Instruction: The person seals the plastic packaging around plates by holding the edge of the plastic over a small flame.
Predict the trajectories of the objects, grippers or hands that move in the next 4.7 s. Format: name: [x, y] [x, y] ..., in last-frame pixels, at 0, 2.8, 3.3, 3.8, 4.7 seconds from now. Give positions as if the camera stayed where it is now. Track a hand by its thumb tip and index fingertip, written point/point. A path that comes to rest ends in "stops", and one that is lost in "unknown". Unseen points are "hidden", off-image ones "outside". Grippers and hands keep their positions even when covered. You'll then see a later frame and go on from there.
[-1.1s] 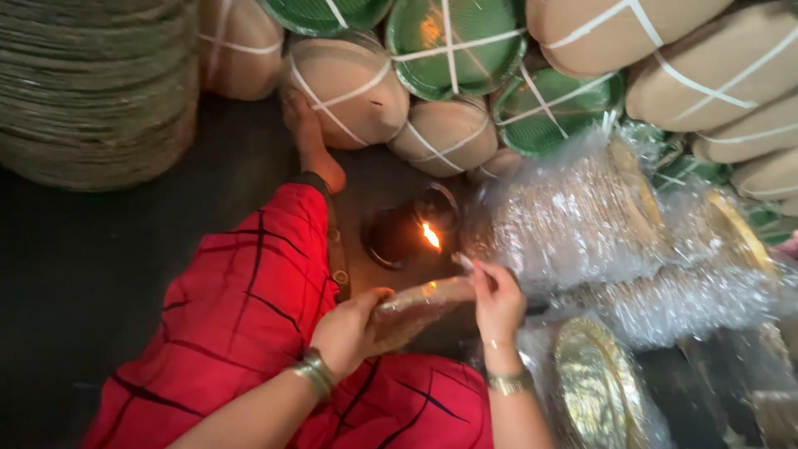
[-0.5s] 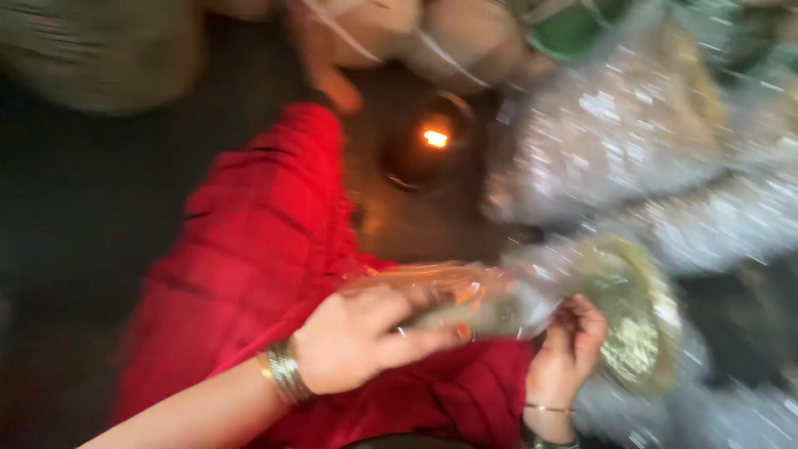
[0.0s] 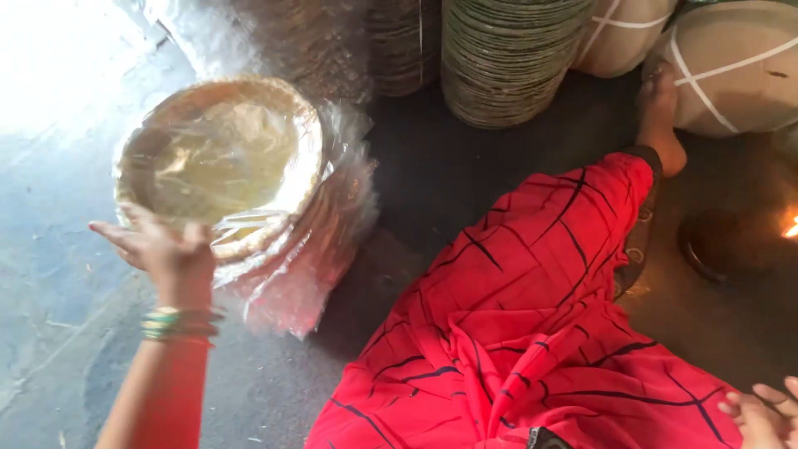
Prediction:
plastic-wrapped gold paper plate: outside outside outside outside [692, 358]

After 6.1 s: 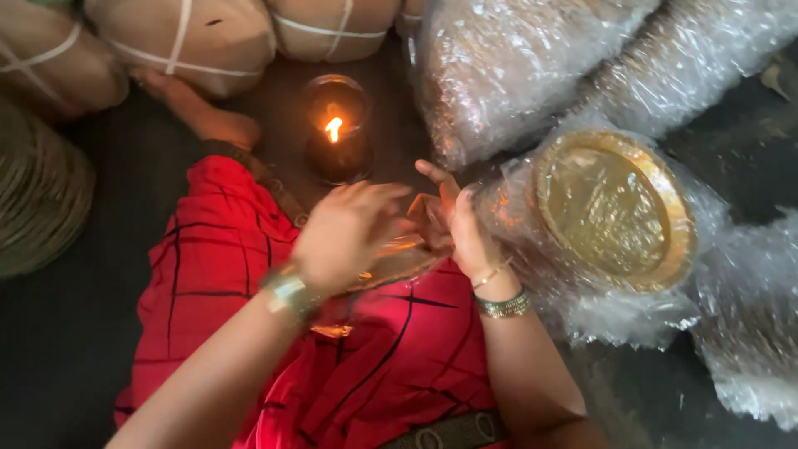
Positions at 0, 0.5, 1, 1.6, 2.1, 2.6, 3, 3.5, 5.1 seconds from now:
plastic-wrapped gold paper plate: [387, 259] [359, 248] [325, 222] [341, 290] [312, 269] [314, 226] [315, 259] outside hidden
plastic-wrapped gold paper plate: [614, 210] [614, 210] [614, 210] [614, 210] [614, 210] [614, 210] [614, 210] hidden [577, 224]
left hand: [396, 226]/[397, 199] [319, 236]/[328, 230] [285, 286]/[264, 236] [323, 399]/[339, 380] [283, 284]/[279, 263] [270, 249]/[261, 223] [315, 337]/[342, 312] outside unknown
right hand: [482, 185]/[419, 169] [399, 196]/[395, 192] [356, 157]/[354, 153] [447, 288]/[409, 258] [347, 232]/[347, 232] [344, 138]/[344, 135] [416, 275]/[389, 256] [450, 247]/[456, 223] [563, 232]/[560, 218]

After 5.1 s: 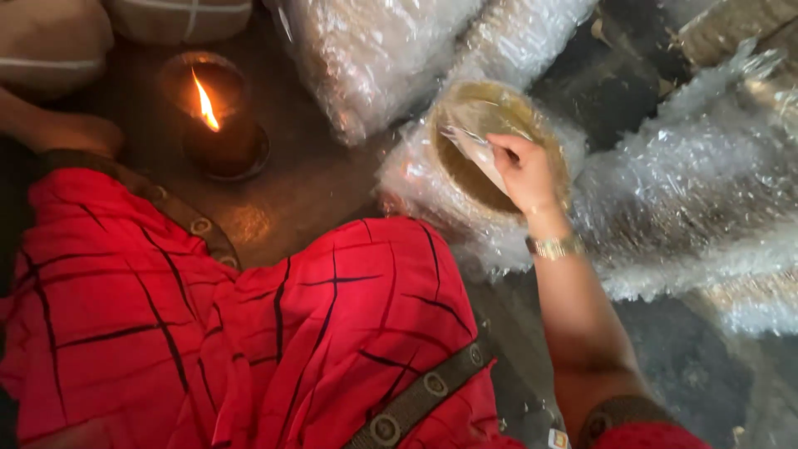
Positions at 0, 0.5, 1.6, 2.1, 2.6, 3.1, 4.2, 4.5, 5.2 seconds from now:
plastic-wrapped gold paper plate: [496, 150] [298, 251] [354, 263] [340, 237] [253, 206] [311, 295] [246, 241] [303, 275] hidden
right hand: [488, 158]/[482, 146] [395, 193]/[404, 134] [444, 144]/[405, 155] [356, 194]/[350, 177] [263, 118]/[265, 116] [428, 227]/[398, 227] [257, 125]/[262, 121] [382, 202]/[379, 197] [357, 234]/[355, 204]

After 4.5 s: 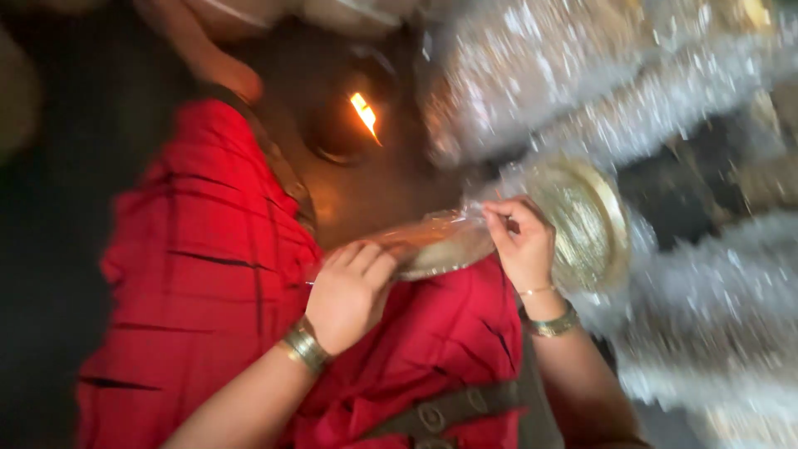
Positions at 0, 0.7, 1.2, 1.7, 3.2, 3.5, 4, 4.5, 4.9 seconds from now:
plastic-wrapped gold paper plate: [424, 246] outside hidden hidden hidden hidden hidden hidden hidden
plastic-wrapped gold paper plate: [576, 224] hidden hidden hidden [383, 192] [394, 232] [414, 225] [430, 258] [418, 227]
right hand: [489, 209]/[488, 204] [450, 231]/[459, 204] [448, 231]/[447, 209] [557, 216]/[559, 201] [471, 187]/[479, 166] [612, 227]/[598, 197] [537, 189]/[520, 183] [548, 207]/[486, 166] [474, 186]/[472, 185]

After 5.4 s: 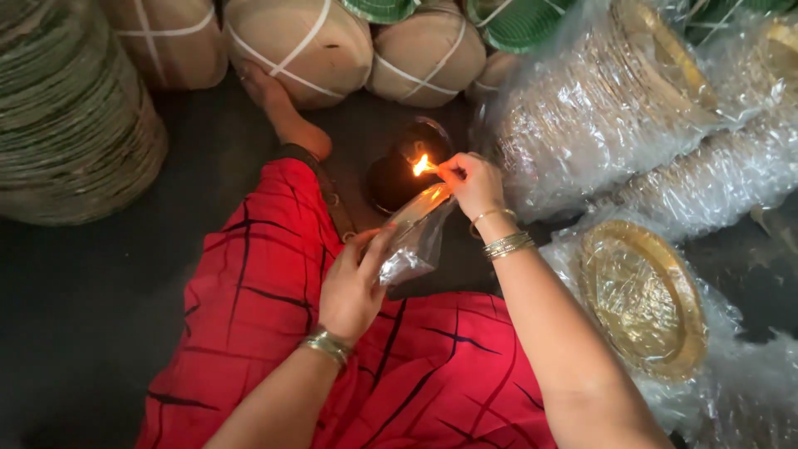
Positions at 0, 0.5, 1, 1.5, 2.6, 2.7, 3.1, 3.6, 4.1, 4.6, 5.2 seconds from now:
plastic-wrapped gold paper plate: [409, 227] [421, 283] [417, 305] [380, 240] [143, 352] outside outside outside hidden hidden hidden
plastic-wrapped gold paper plate: [641, 302] [641, 302] [641, 302] [641, 302] hidden hidden hidden hidden [602, 287] [447, 274] [415, 273]
left hand: [381, 284]/[389, 225] [412, 390]/[441, 372] [420, 326]/[412, 317] [354, 256]/[347, 240] outside outside outside outside [370, 355]/[382, 336] [372, 260]/[375, 247] [341, 279]/[349, 260]
right hand: [440, 169]/[446, 167] [523, 297]/[487, 275] [435, 347]/[445, 315] [416, 156]/[420, 156] [478, 286]/[487, 263] [471, 293]/[477, 263] [485, 275]/[481, 278] unknown

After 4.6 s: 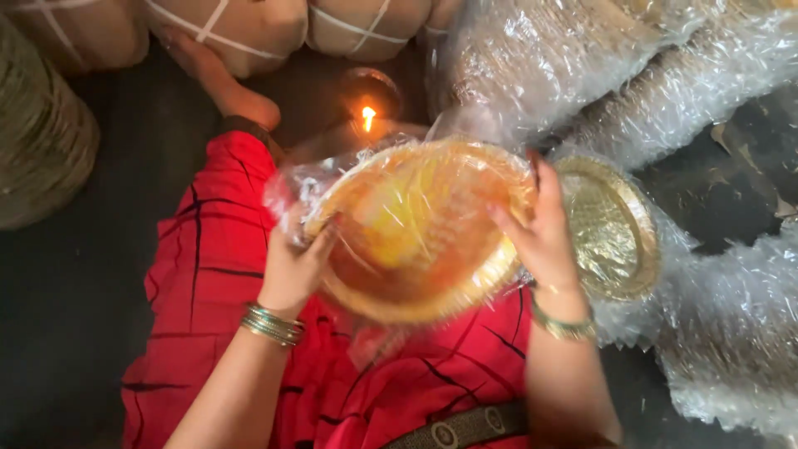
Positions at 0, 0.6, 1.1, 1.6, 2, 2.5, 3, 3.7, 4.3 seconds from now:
plastic-wrapped gold paper plate: [418, 231] [387, 229] [434, 243] [442, 267] [413, 242] [357, 203] [379, 254] [346, 222] [375, 251]
left hand: [339, 228]/[341, 214] [309, 251]/[315, 231] [282, 261]/[286, 267] [478, 245]/[471, 213] [404, 218]/[395, 212] [343, 258]/[347, 208] [400, 358]/[419, 339] [348, 244]/[335, 215] [357, 302]/[373, 270]
right hand: [493, 211]/[520, 164] [460, 237]/[474, 179] [530, 207]/[508, 205] [535, 214]/[470, 181] [446, 201]/[441, 196] [396, 149]/[399, 145] [472, 250]/[448, 236] [396, 176]/[399, 176] [449, 220]/[446, 214]

